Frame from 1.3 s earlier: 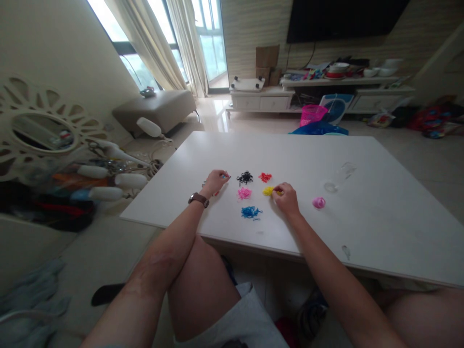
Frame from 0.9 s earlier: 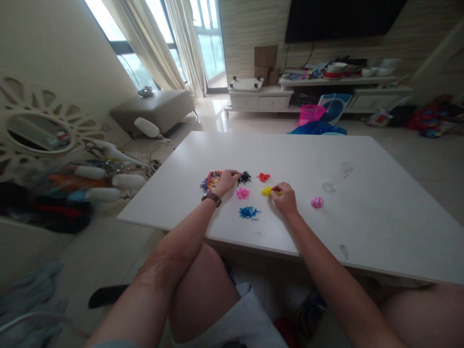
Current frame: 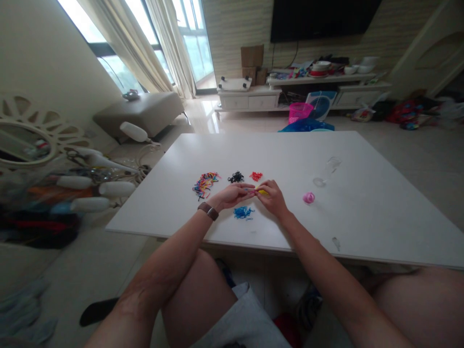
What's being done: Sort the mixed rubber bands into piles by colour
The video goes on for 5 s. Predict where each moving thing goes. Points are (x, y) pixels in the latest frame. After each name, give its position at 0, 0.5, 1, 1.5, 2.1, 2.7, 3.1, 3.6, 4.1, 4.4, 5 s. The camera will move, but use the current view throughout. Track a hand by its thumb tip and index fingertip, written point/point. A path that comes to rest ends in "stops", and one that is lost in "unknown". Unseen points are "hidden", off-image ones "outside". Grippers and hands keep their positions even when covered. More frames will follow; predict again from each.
small bunch of mixed rubber bands: (244, 192) (225, 185) (243, 192) hidden hidden (236, 192) (234, 188) (245, 194) hidden hidden hidden
blue rubber band: hidden hidden hidden hidden (246, 197) (248, 201) (247, 208) hidden hidden hidden hidden
red rubber band: hidden hidden hidden hidden hidden hidden hidden hidden (253, 194) (253, 195) (261, 178)
left hand: (249, 193)/(255, 188) (232, 180)/(235, 179) (252, 191)/(251, 192) (228, 196)/(228, 195) (245, 180)/(252, 191) (242, 180)/(246, 186) (235, 180)/(240, 179) (247, 184)/(252, 186) (254, 196)/(252, 193) (254, 196)/(251, 192) (216, 176)/(216, 176)
right hand: (256, 192)/(254, 192) (260, 190)/(260, 191) (256, 193)/(256, 195) (256, 193)/(257, 194) (250, 199)/(247, 198) (251, 202)/(250, 204) (247, 208)/(248, 208) (247, 202)/(243, 201) (254, 196)/(252, 197) (254, 197)/(252, 198) (262, 178)/(262, 180)

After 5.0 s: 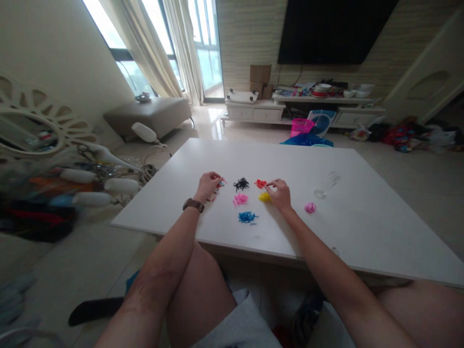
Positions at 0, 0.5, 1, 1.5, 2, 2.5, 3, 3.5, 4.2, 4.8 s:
left hand: (222, 181)/(222, 180) (209, 188)/(209, 186) (206, 192)/(207, 190) (208, 193)/(207, 192) (207, 190)/(205, 192) (209, 187)/(208, 186) (210, 188)/(210, 188) (209, 185)/(209, 185) (215, 194)/(216, 193) (216, 192)/(218, 193)
right hand: (266, 186)/(266, 187) (268, 183)/(269, 182) (272, 196)/(270, 195) stops

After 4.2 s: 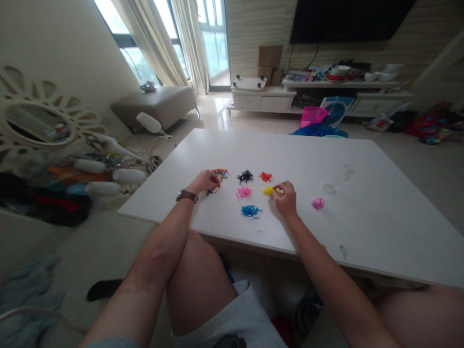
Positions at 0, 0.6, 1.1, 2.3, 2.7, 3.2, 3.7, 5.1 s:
blue rubber band: hidden hidden hidden hidden hidden (227, 176) (253, 208) hidden
left hand: (218, 186)/(219, 186) (219, 185)/(221, 186) (225, 187)/(223, 188) (221, 168)/(219, 171) (225, 177)/(225, 176) (227, 176)/(227, 177) (253, 208)/(253, 210) (259, 195)/(262, 191)
right hand: (276, 191)/(273, 191) (276, 191)/(273, 191) (275, 191)/(273, 191) (275, 192)/(272, 192) (274, 192)/(272, 192) (275, 192)/(272, 192) (274, 192)/(272, 192) (261, 197)/(259, 197)

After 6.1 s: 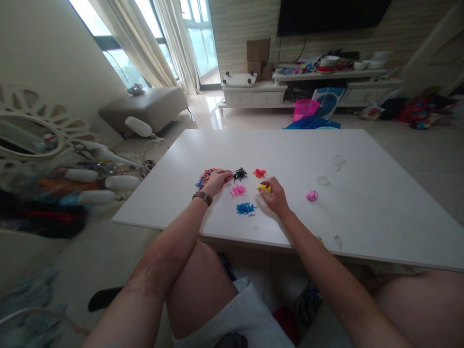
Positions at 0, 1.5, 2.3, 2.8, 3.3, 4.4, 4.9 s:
red rubber band: hidden (254, 190) (271, 176) hidden hidden hidden hidden
left hand: (234, 173)/(232, 173) (255, 197)/(259, 186) (252, 186)/(250, 180) (254, 190)/(251, 183) (240, 176)/(239, 174) (200, 174)/(201, 173) (204, 188)/(200, 187)
right hand: (260, 188)/(261, 187) (254, 193)/(253, 194) (272, 177)/(269, 176) (254, 191)/(251, 191) (274, 181)/(273, 180) (261, 191)/(259, 183) (264, 187)/(263, 181)

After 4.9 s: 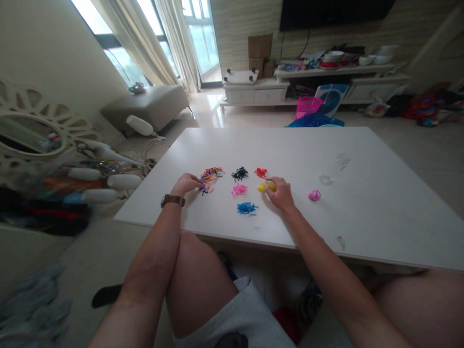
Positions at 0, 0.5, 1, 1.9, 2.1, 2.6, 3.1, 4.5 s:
left hand: (205, 187)/(201, 185) (201, 182)/(200, 183) (207, 188)/(205, 185) (205, 183)/(203, 183) (206, 182)/(205, 183) (212, 185)/(210, 184) (214, 181)/(212, 181) (213, 179)/(216, 173)

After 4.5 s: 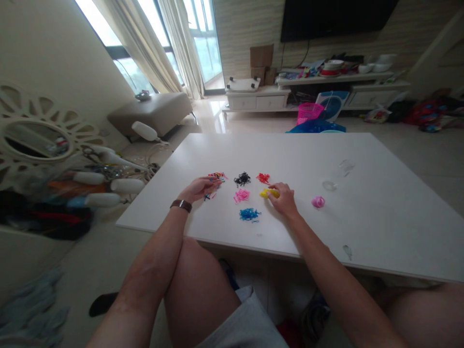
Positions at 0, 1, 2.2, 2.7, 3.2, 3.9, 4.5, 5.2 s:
small bunch of mixed rubber bands: (212, 185) hidden hidden (246, 188) (249, 189) (248, 192) (246, 190) (247, 202)
red rubber band: hidden hidden (254, 198) (270, 178) hidden hidden hidden hidden
yellow rubber band: hidden hidden hidden hidden hidden (257, 189) (277, 186) (272, 192)
left hand: (215, 184)/(218, 178) (216, 195)/(214, 195) (254, 198)/(253, 202) (248, 178)/(254, 183) (250, 184)/(256, 183) (252, 189)/(258, 186) (251, 188)/(252, 185) (254, 202)/(251, 202)
right hand: (269, 192)/(269, 190) (268, 192)/(268, 190) (255, 199)/(252, 200) (272, 178)/(272, 180) (263, 185)/(262, 184) (257, 192)/(256, 193) (276, 184)/(276, 184) (275, 190)/(274, 191)

